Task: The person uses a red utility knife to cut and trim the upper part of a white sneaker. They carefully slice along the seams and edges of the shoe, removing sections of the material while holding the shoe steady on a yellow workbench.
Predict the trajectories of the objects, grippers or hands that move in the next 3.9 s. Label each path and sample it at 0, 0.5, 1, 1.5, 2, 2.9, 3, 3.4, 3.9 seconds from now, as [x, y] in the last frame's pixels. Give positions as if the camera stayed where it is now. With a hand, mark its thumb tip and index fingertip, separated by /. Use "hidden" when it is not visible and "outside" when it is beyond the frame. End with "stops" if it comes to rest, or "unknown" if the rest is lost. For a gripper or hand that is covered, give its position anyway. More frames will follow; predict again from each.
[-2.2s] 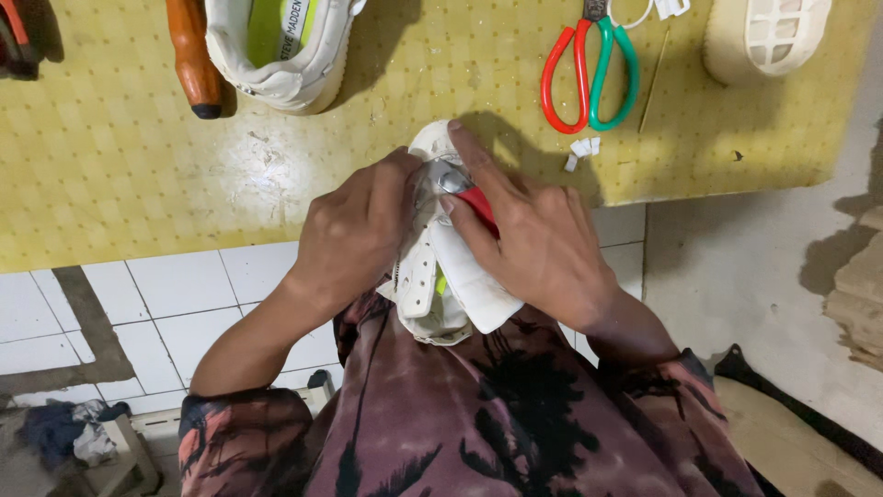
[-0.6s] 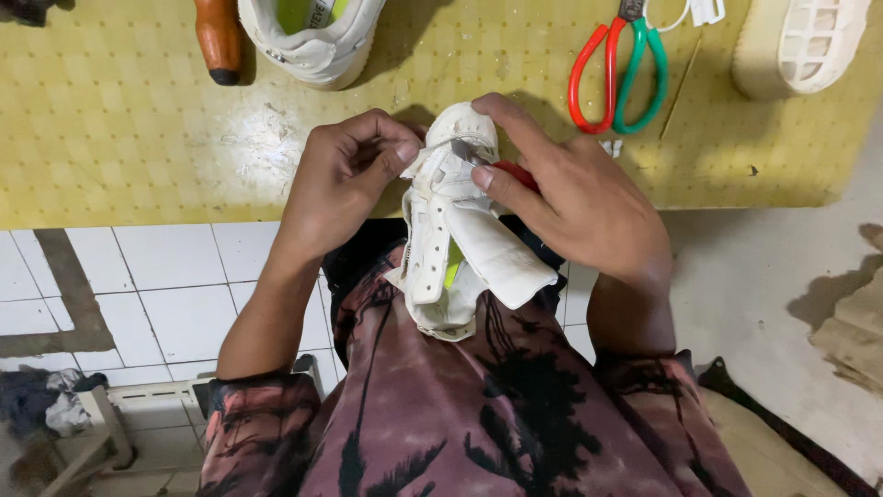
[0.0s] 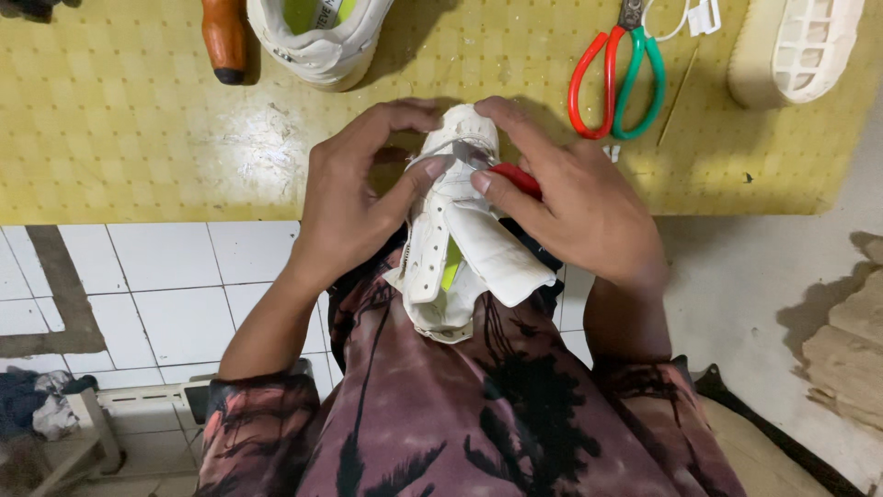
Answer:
red utility knife: [513, 178] [512, 184] [505, 184] [504, 193] [519, 185] [507, 189] stops
left hand: [446, 159]/[436, 127] [428, 140]/[437, 139] [436, 145]/[441, 147] [439, 149]/[446, 156] [449, 149]/[454, 126] [450, 146]/[451, 138] [445, 144]/[446, 141] [450, 145]/[452, 131] [439, 136]/[439, 136]
right hand: [477, 172]/[480, 110] [478, 189]/[482, 109] [479, 189]/[494, 118] [480, 194]/[488, 123] [489, 178]/[483, 113] [485, 188]/[488, 119] stops

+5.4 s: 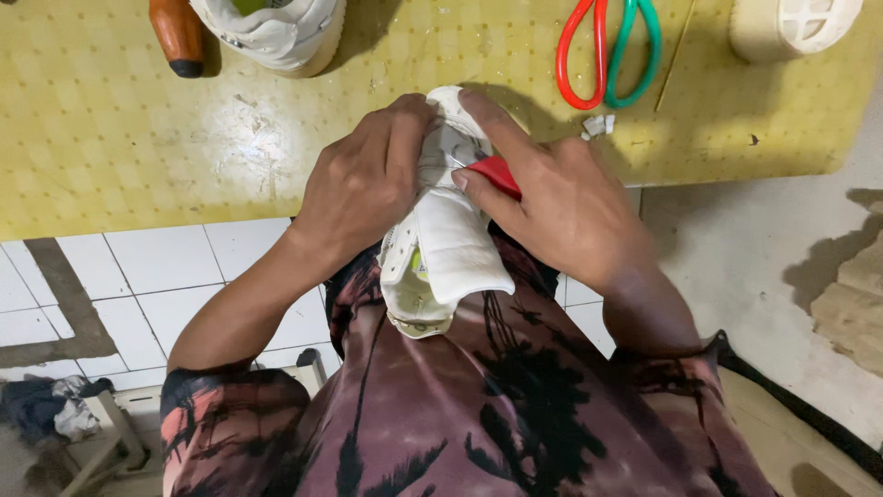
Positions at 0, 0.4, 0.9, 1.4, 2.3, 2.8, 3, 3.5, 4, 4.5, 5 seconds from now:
white sneaker upper without sole: [437, 217] [440, 218] [441, 218] [463, 212] [471, 210] stops
red utility knife: [494, 173] [489, 166] [490, 176] [487, 165] [493, 156] [503, 158] [510, 153] [498, 152] [500, 159] stops
right hand: [466, 176]/[465, 93] [460, 171]/[469, 96] [463, 177]/[465, 98] [459, 165]/[465, 77] [470, 162]/[466, 91] [478, 162]/[468, 91] [479, 161]/[465, 90] [469, 163]/[468, 89] [474, 160]/[463, 89] [476, 165]/[467, 91] [473, 172]/[471, 95]

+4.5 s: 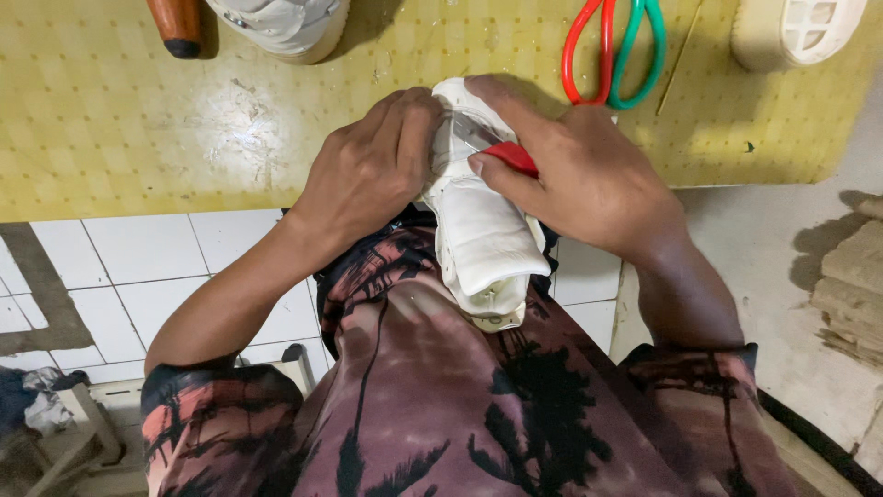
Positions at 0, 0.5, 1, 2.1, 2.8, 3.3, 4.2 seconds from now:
left hand: [430, 110]/[428, 117] [430, 113]/[427, 117] [437, 110]/[425, 125] [427, 117]/[426, 111] [431, 119]/[430, 116] [434, 111]/[434, 111] [449, 106]/[438, 115]
right hand: [481, 161]/[474, 85] [478, 168]/[478, 90] [470, 164]/[471, 87] [478, 169]/[473, 97] [481, 161]/[491, 118] [474, 164]/[479, 90] [489, 163]/[487, 92]

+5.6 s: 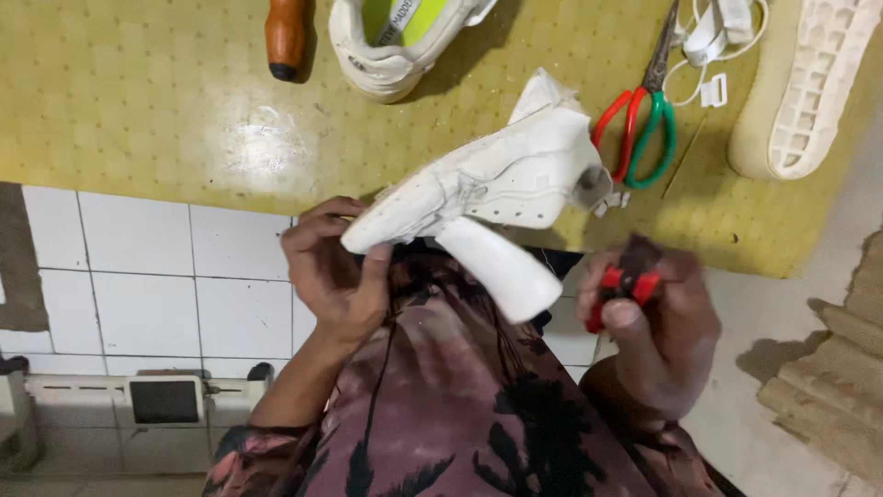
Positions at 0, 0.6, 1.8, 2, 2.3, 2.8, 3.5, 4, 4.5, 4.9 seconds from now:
white sneaker upper without sole: [486, 179] [527, 129] [523, 131] [522, 131] [525, 128] [530, 125] [529, 116] [530, 110] [533, 114] [529, 134]
red utility knife: [624, 283] [518, 199] [503, 192] [501, 194] [505, 190] [505, 184] [478, 166] [466, 153] [468, 156] [535, 242]
left hand: [380, 241]/[341, 229] [424, 207]/[391, 180] [420, 196]/[425, 180] [420, 197]/[425, 181] [414, 187]/[421, 166] [411, 178]/[418, 156] [405, 167]/[438, 139] [405, 157]/[430, 142] [408, 158]/[435, 138] [417, 160]/[419, 147]
right hand: [618, 300]/[620, 286] [503, 194]/[496, 176] [471, 176]/[501, 199] [472, 180]/[500, 204] [475, 176]/[497, 188] [471, 170]/[500, 184] [468, 165]/[509, 188] [470, 157]/[488, 163] [469, 157]/[490, 167] [517, 247]/[513, 211]

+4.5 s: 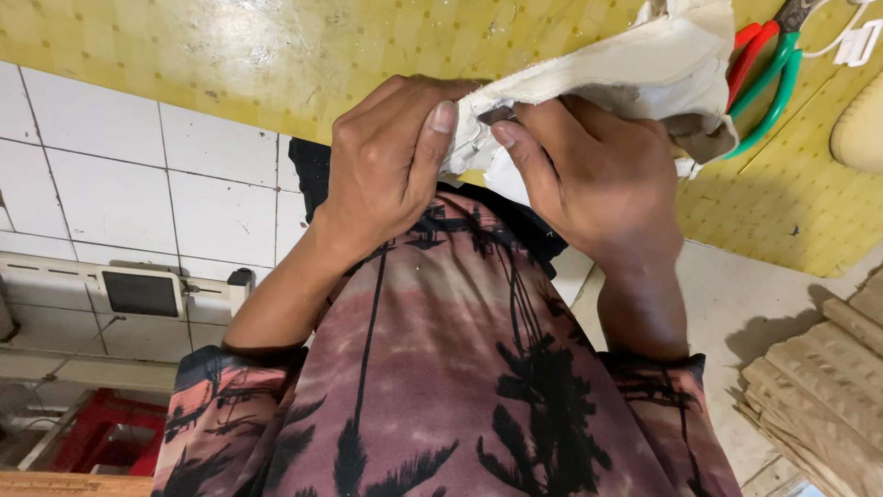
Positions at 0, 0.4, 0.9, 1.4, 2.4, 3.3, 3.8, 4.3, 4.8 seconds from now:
white sneaker upper without sole: [599, 76] [589, 101] [591, 83] [582, 65] [567, 71] [560, 78] [560, 86] [557, 92] [565, 90]
red utility knife: [505, 117] [573, 230] [572, 204] [588, 234] [544, 259] [525, 269] [508, 274] [515, 279] [538, 277]
left hand: [445, 111]/[473, 89] [448, 114]/[452, 99] [479, 133]/[496, 120] [462, 116]/[480, 118] [457, 125]/[444, 135] [454, 164]/[456, 166] [464, 167]/[461, 175] [467, 177]/[462, 180] [467, 174]/[468, 186]
right hand: [507, 119]/[528, 134] [552, 233]/[550, 190] [575, 195]/[626, 158] [546, 225]/[578, 166] [501, 221]/[535, 195] [480, 214]/[495, 190] [477, 215]/[484, 202] [489, 213]/[483, 207] [496, 225]/[493, 207]

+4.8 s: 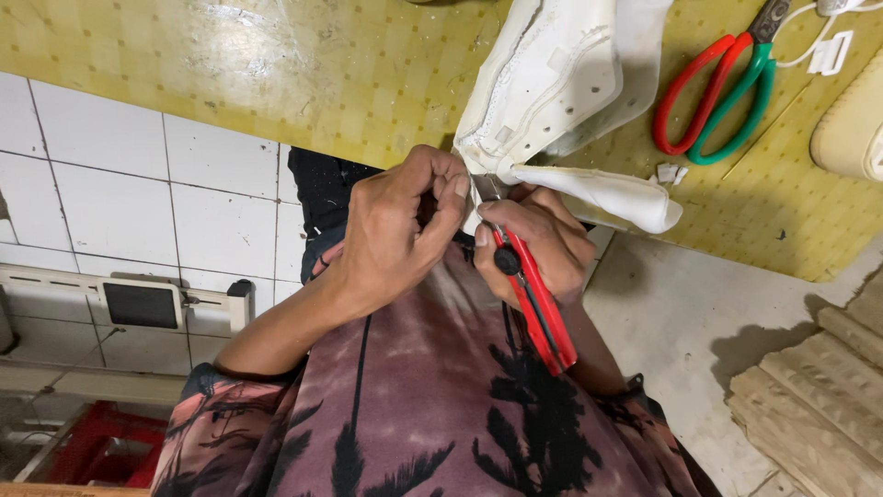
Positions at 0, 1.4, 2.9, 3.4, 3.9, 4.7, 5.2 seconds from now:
white sneaker upper without sole: [546, 97] [549, 100] [556, 97] [552, 92] [532, 86] [534, 81] [537, 80]
red utility knife: [524, 276] [548, 264] [578, 263] [580, 249] [549, 250] [556, 246] [561, 248]
left hand: [455, 177]/[457, 189] [462, 181]/[463, 191] [466, 184]/[466, 196] [458, 175]/[459, 186] [450, 162]/[438, 180] stops
right hand: [484, 226]/[480, 209] [501, 223]/[494, 205] [509, 221]/[497, 220] [511, 218]/[494, 203] [472, 234]/[468, 183] [495, 219]/[507, 194] [496, 224]/[508, 200]

